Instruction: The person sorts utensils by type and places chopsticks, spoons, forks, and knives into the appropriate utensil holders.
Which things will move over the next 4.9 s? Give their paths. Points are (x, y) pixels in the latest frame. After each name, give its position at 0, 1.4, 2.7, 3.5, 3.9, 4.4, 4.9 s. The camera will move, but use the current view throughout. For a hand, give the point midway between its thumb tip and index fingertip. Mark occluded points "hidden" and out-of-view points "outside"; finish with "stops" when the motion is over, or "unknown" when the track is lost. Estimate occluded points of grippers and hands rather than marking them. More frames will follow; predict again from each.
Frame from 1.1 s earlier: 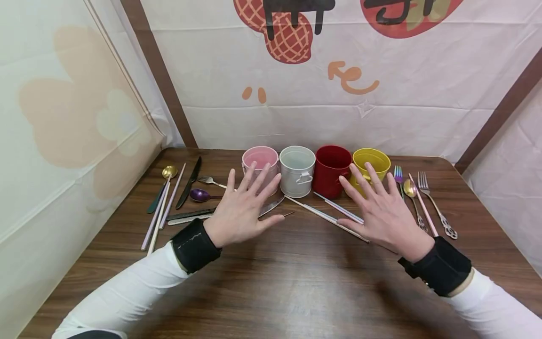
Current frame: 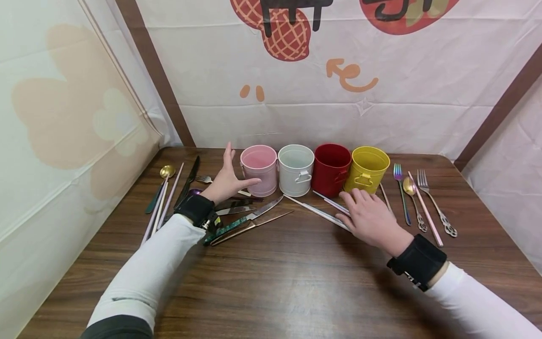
white chopstick: (325, 216) (324, 215) (328, 215) (326, 185) (315, 150) (299, 96) (299, 105)
left hand: (232, 160) (247, 167) stops
right hand: (327, 206) (318, 220) (325, 217) (322, 192) (312, 162) (294, 117) (282, 114)

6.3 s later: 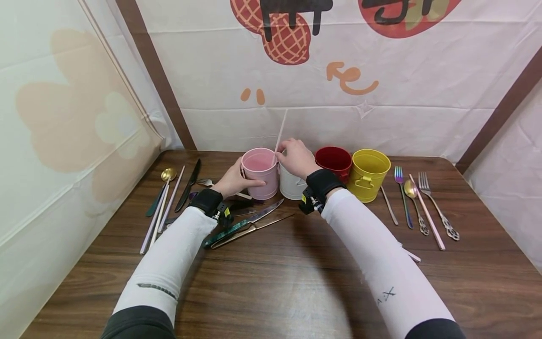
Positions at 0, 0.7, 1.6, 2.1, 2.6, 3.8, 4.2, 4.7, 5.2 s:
blue-grey chopstick: (353, 225) (353, 225) (353, 225) (353, 225) (354, 226) (351, 199) (334, 168) (325, 126) (303, 112)
right hand: (266, 155) (292, 150) (338, 209) (348, 231) (347, 230) (342, 203) (329, 181) (309, 143) (282, 127)

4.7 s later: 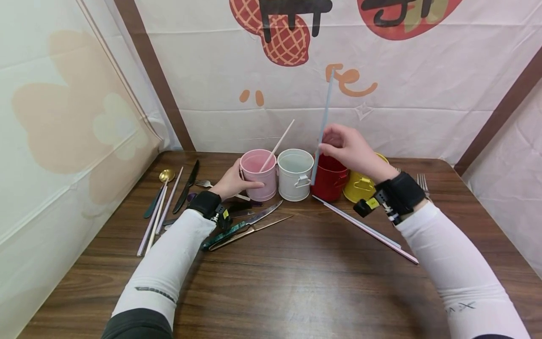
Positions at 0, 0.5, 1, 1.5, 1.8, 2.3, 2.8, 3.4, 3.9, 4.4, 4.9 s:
blue-grey chopstick: (324, 127) (302, 114) (281, 132) (281, 139) (276, 144) stops
right hand: (308, 145) (281, 129) (266, 148) (264, 154) (265, 155) (274, 153) (307, 148) (341, 179) (356, 214) (359, 230) (360, 234)

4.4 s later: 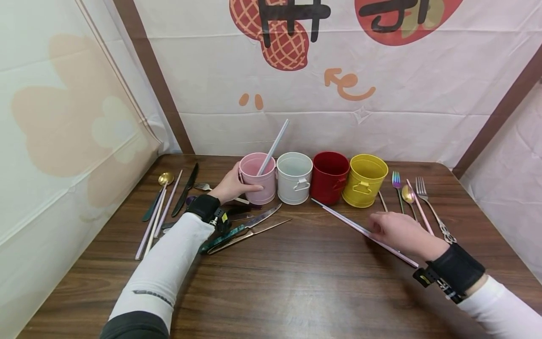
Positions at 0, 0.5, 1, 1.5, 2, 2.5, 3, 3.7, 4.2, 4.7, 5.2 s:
pale pink chopstick: (369, 234) (369, 234) (369, 232) (371, 232) (372, 227) (369, 218) (361, 195) (338, 154) (314, 123) (298, 109) (292, 121)
right hand: (358, 233) (359, 237) (360, 235) (362, 234) (365, 231) (360, 223) (354, 202) (333, 163) (306, 138) (283, 129) (271, 134)

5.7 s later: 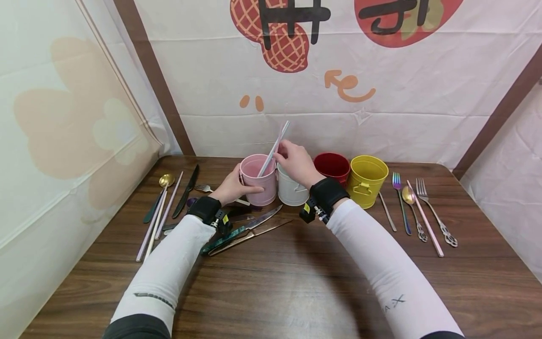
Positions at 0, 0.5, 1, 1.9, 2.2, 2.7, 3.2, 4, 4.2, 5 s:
blue-grey chopstick: (356, 226) (356, 226) (356, 226) (356, 226) (356, 226) (356, 226) (352, 225) (353, 225) (353, 222) (346, 197)
right hand: (263, 154) (261, 161) (270, 159) (313, 161) (320, 196) (339, 221) (342, 226) (344, 226) (345, 225) (335, 199)

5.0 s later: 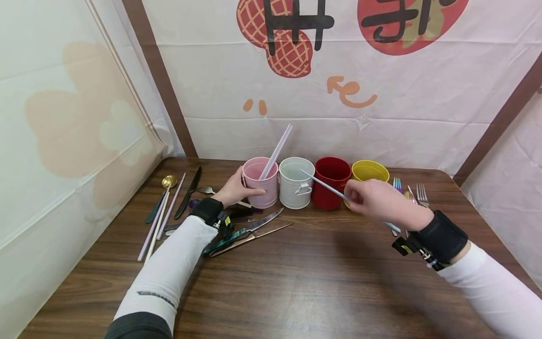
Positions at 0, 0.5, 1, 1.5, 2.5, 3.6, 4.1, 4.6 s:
blue-grey chopstick: (347, 200) (337, 153) (320, 110) (289, 130) (274, 150) (276, 146) stops
right hand: (337, 201) (325, 157) (303, 122) (274, 137) (260, 163) (362, 152) (385, 176) (376, 202)

